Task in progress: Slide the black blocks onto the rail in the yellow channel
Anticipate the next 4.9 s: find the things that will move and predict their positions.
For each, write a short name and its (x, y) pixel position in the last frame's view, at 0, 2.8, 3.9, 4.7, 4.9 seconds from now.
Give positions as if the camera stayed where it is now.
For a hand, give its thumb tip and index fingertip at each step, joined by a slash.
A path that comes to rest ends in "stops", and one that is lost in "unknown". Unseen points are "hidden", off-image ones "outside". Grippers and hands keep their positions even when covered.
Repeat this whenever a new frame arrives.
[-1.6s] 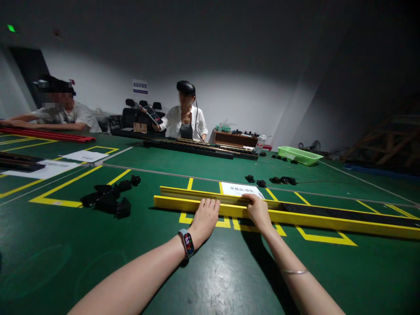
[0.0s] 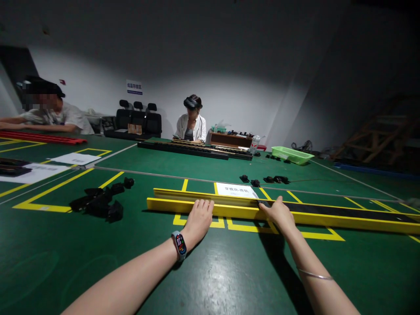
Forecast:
left hand: (211, 212)/(214, 201) (151, 188)/(149, 180) (146, 198)/(153, 187) stops
right hand: (262, 203)/(280, 197) (231, 247)/(226, 250) stops

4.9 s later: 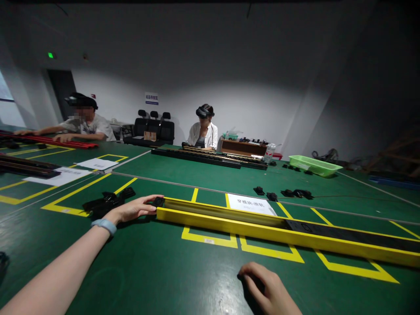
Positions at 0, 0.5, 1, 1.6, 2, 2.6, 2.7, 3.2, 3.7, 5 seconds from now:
black slider block: (158, 202) (160, 202) (164, 204) (171, 203) (174, 205) (185, 206) (187, 207) (192, 208) (194, 208) (208, 211)
left hand: (155, 209)/(165, 197) (162, 199)/(161, 196) (169, 202)/(163, 198) (173, 204)/(169, 199) (176, 208)/(175, 207) (184, 215)/(185, 210) (185, 217)/(187, 211) (188, 222)/(193, 212) (189, 221)/(195, 208) (200, 227)/(210, 211)

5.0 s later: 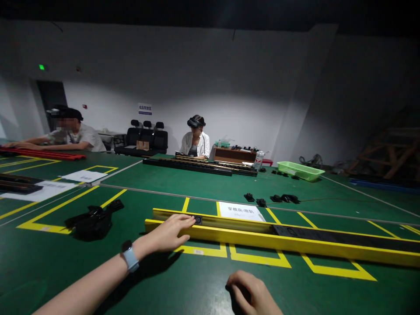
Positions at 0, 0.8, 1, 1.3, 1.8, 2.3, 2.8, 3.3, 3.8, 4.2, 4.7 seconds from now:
black slider block: (197, 220) (210, 221) (212, 222) (218, 222) (226, 223) (235, 225) (243, 225) (250, 226) (257, 227) (263, 228) (269, 229)
left hand: (188, 236)/(198, 219) (203, 238)/(211, 222) (206, 239)/(214, 222) (213, 240)/(221, 223) (223, 242)/(230, 226) (232, 244)/(241, 228) (241, 245)/(249, 230) (249, 246)/(255, 230) (256, 247)/(262, 232) (264, 248)/(269, 232) (271, 248)/(276, 235)

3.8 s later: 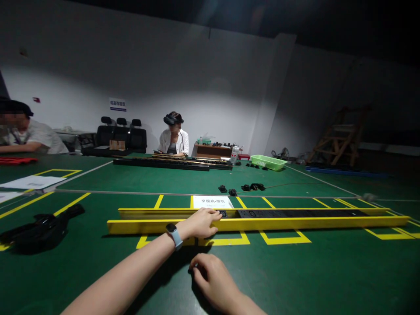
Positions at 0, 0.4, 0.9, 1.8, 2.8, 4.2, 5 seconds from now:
black slider block: (222, 214) (228, 214) (233, 214) stops
black slider block: hidden hidden hidden hidden (78, 208) (112, 202) (110, 201)
left hand: (218, 230)/(224, 217) (225, 230)/(231, 216) (231, 229)/(237, 218) (124, 221)/(131, 205) (81, 209)/(80, 204) (114, 206)/(108, 190) (111, 206)/(110, 195)

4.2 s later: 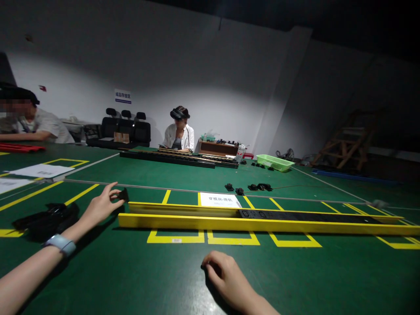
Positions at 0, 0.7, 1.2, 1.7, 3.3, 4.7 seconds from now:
black slider block: (123, 195) (120, 194) (117, 196) (117, 205) (121, 207) (125, 207)
left hand: (125, 199)/(118, 183) (122, 199)/(120, 188) (121, 198)/(122, 191) (119, 207)/(126, 197) (121, 211)/(128, 199) (127, 206)/(121, 207)

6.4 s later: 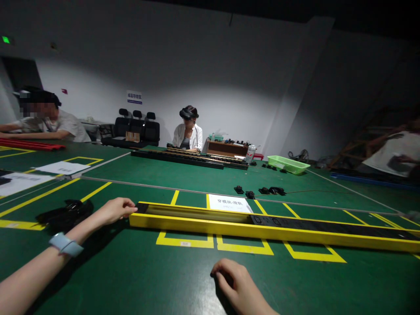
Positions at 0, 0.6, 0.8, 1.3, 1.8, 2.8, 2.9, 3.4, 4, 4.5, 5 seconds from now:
black slider block: (142, 208) (143, 208) (145, 208) (150, 209) (154, 210) (162, 210) (163, 210) (167, 211) stops
left hand: (140, 209)/(135, 211) (141, 209)/(136, 210) (142, 210)/(139, 210) (146, 210)/(144, 211) (151, 213)/(151, 210) (156, 219)/(160, 210) (157, 219)/(160, 210) (159, 224)/(165, 210) (165, 222)/(165, 209) (166, 217)/(165, 209) (164, 216)/(165, 210)

